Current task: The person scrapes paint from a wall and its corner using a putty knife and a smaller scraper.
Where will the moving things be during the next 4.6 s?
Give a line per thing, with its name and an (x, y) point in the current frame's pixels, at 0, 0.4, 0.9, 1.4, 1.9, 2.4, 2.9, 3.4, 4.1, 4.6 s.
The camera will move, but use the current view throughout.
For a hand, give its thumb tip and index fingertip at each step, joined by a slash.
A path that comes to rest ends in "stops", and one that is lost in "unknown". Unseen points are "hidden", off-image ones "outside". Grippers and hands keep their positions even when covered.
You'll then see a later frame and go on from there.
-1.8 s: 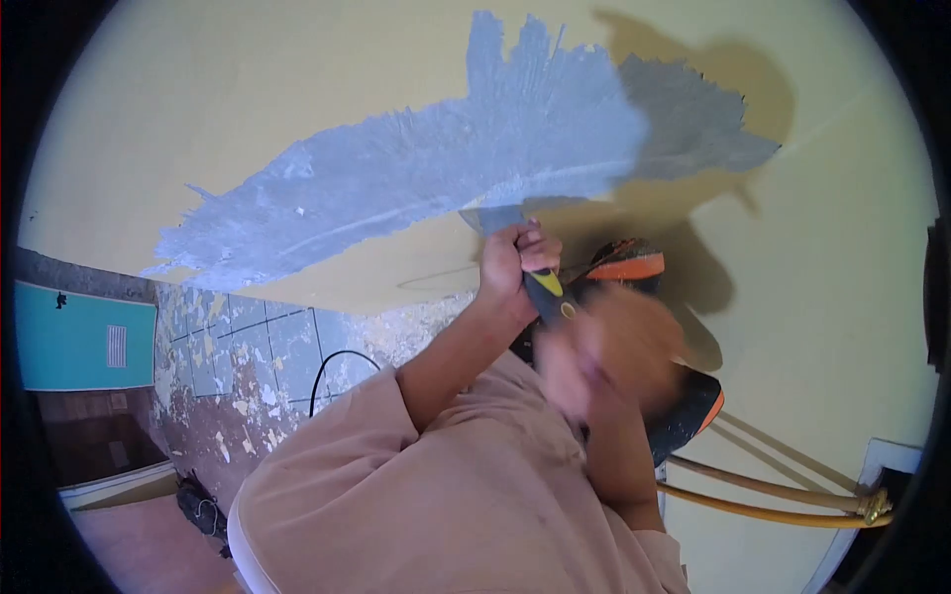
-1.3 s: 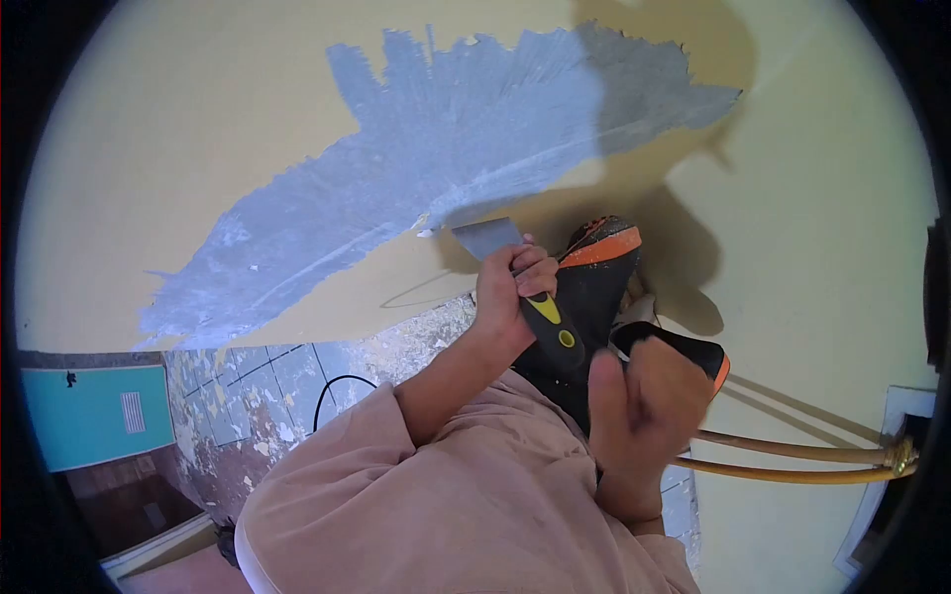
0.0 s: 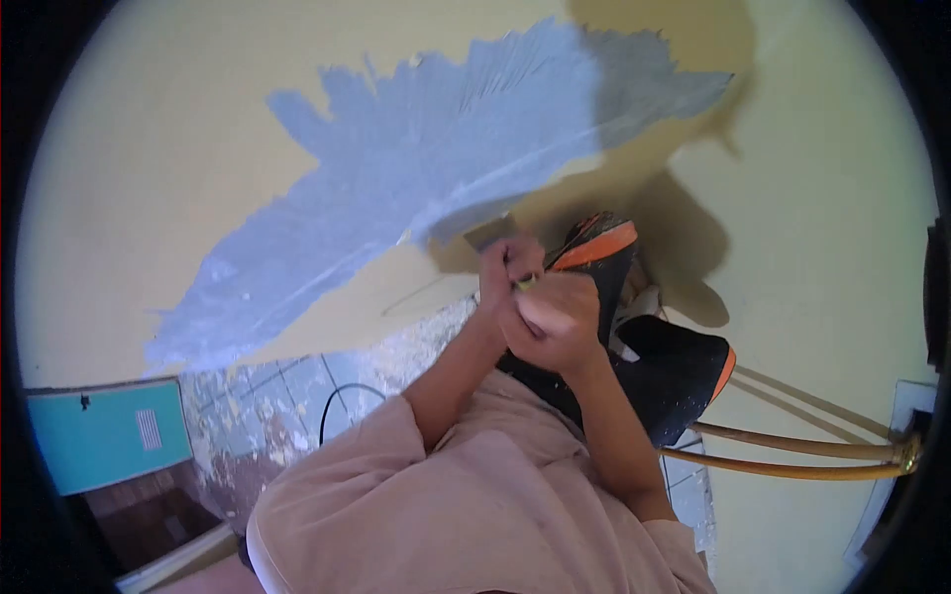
putty knife with black and yellow handle: (514, 267) (553, 282) (533, 260) (550, 261) (568, 243) (563, 244) (565, 243) (563, 246) (562, 244) (574, 254)
left hand: (519, 241)/(520, 234) (563, 254)/(565, 265) (522, 232)/(537, 246) (548, 233)/(560, 246) (558, 214)/(569, 229) (556, 220)/(569, 230) (563, 214)/(574, 227) (565, 218)/(574, 228) (558, 217)/(570, 227) (571, 218)/(582, 234)
right hand: (518, 300)/(549, 327) (552, 321)/(576, 291) (531, 295)/(527, 277) (549, 290)/(543, 278) (561, 270)/(558, 258) (567, 275)/(560, 263) (572, 271)/(564, 259) (566, 271)/(557, 265) (565, 275)/(562, 262) (575, 280)/(568, 269)

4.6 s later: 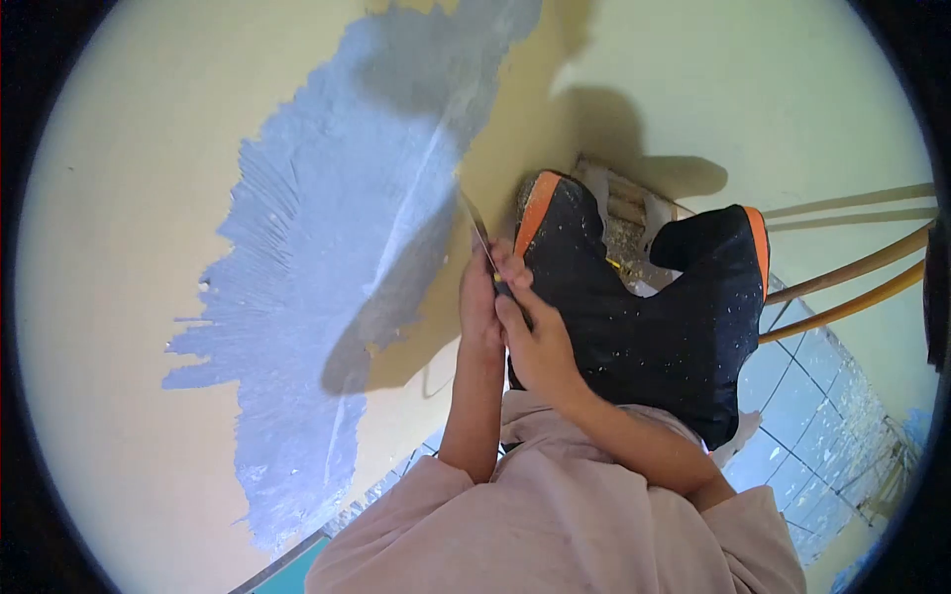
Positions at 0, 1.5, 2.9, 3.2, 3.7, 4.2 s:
putty knife with black and yellow handle: (493, 266) (483, 249) (502, 222) (506, 215) (509, 206) (513, 195)
left hand: (470, 231)/(490, 238) (469, 222)/(483, 227) (480, 192)/(499, 203) (484, 190)/(499, 200) (490, 184)/(503, 191) (495, 174)/(509, 178)
right hand: (502, 296)/(499, 284) (498, 284)/(494, 275) (515, 248)/(511, 235) (519, 239)/(516, 227) (517, 233)/(512, 225) (525, 226)/(524, 214)

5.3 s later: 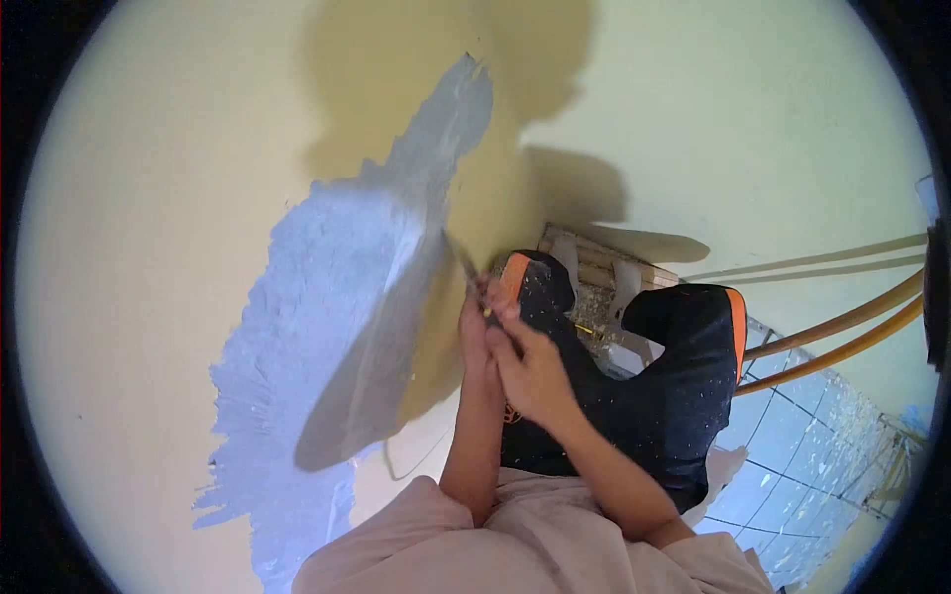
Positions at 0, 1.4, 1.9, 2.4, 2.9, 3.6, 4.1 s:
putty knife with black and yellow handle: (481, 300) (506, 223) (509, 140) (503, 150) (494, 155) (490, 143) (504, 361)
left hand: (471, 268)/(495, 280) (484, 189)/(506, 205) (486, 110)/(512, 127) (485, 114)/(509, 131) (476, 114)/(500, 133) (471, 101)/(496, 120) (472, 335)/(498, 340)
right hand: (497, 325)/(494, 301) (523, 243)/(520, 230) (527, 166)/(527, 157) (535, 152)/(530, 134) (526, 179)/(520, 152) (513, 157)/(508, 132) (519, 393)/(513, 363)

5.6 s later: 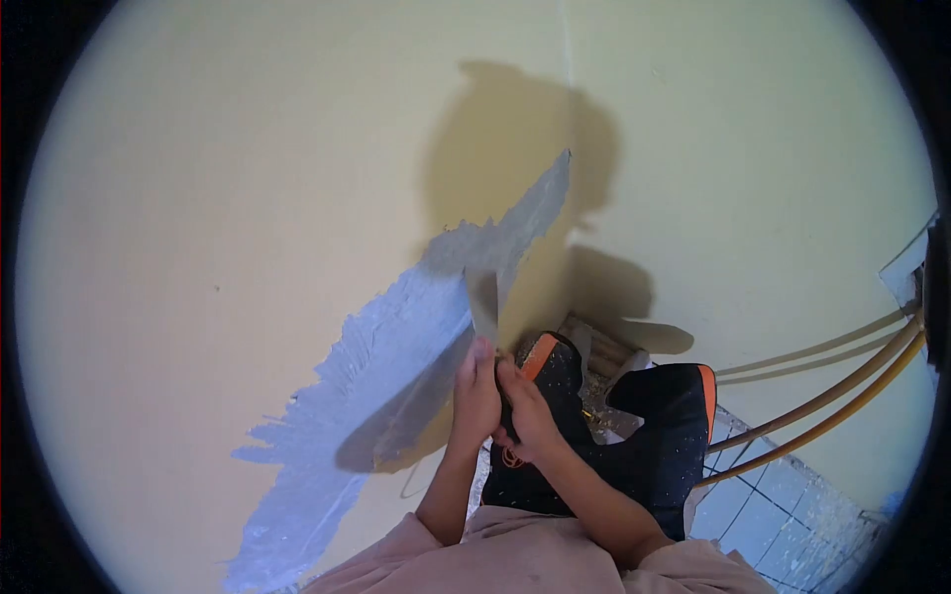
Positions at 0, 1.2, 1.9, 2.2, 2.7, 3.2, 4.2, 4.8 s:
putty knife with black and yellow handle: (493, 347) (534, 239) (544, 219) (548, 243) (566, 232) (567, 223) (493, 311) (500, 325)
left hand: (481, 336)/(505, 351) (525, 242)/(540, 250) (534, 224)/(544, 231) (541, 227)/(542, 234) (560, 219)/(554, 232) (563, 200)/(559, 215) (475, 301)/(490, 296) (487, 291)/(481, 277)
right hand: (513, 357)/(490, 368) (555, 262)/(526, 283) (567, 240)/(541, 264) (572, 245)/(552, 273) (585, 243)/(568, 270) (588, 221)/(571, 253) (512, 320)/(495, 349) (524, 308)/(506, 341)

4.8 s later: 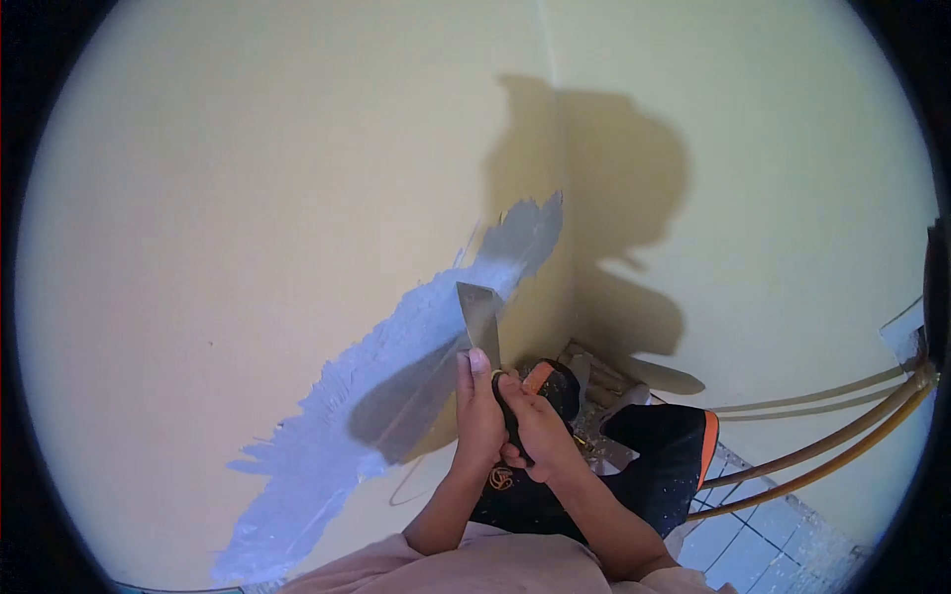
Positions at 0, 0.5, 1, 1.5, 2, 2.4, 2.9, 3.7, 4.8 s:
putty knife with black and yellow handle: (492, 365) (511, 301) (500, 343) (532, 270) (552, 278) (554, 292) (563, 417) (577, 496) (472, 493)
left hand: (481, 331)/(478, 313) (491, 302)/(502, 304) (489, 315)/(495, 303) (522, 265)/(524, 264) (541, 268)/(541, 268) (548, 264)/(547, 265) (548, 398)/(549, 395) (286, 510)/(273, 500) (299, 482)/(269, 464)
right hand: (516, 352)/(496, 381) (525, 324)/(496, 341) (530, 343)/(503, 376) (556, 279)/(527, 316) (575, 288)/(552, 326) (575, 288)/(560, 323) (576, 418)/(566, 437) (593, 514)/(587, 507) (502, 509)/(493, 503)

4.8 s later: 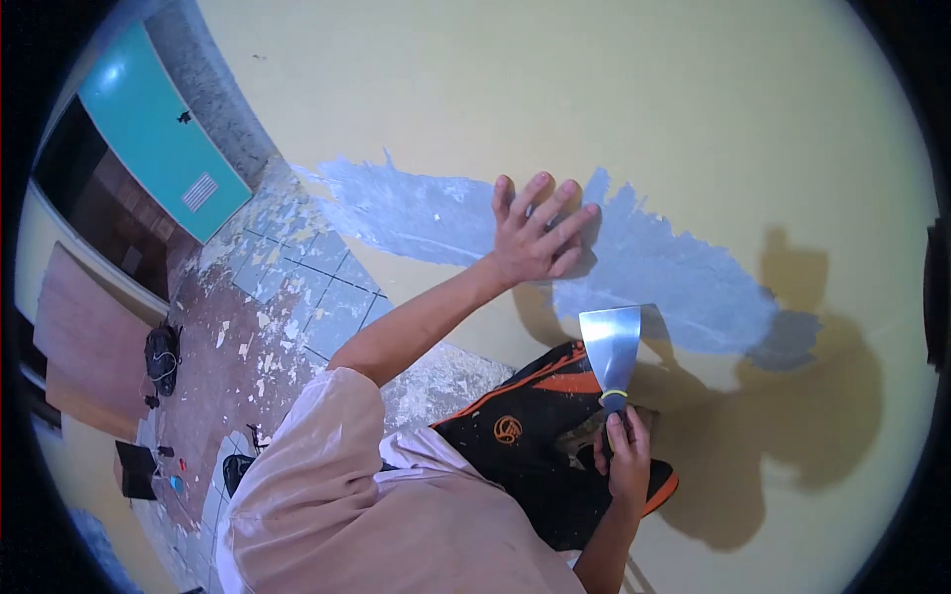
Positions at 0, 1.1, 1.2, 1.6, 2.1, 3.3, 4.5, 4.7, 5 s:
putty knife with black and yellow handle: (614, 386) (610, 305) (582, 278) (590, 301) (588, 297) (508, 266) (491, 308) (437, 289) (432, 299)
left hand: (571, 238)/(590, 208) (547, 280)/(553, 270) (561, 267)/(582, 269) (578, 263)/(598, 280) (567, 255)/(587, 275) (482, 222)/(502, 246) (469, 268)/(487, 279) (427, 274)/(444, 283) (427, 282)/(438, 293)
right hand: (614, 416)/(606, 407) (622, 336)/(619, 329) (603, 318)/(605, 312) (605, 336)/(617, 326) (592, 325)/(602, 314) (498, 289)/(518, 263) (495, 336)/(504, 323) (442, 316)/(454, 296) (430, 323)/(440, 300)

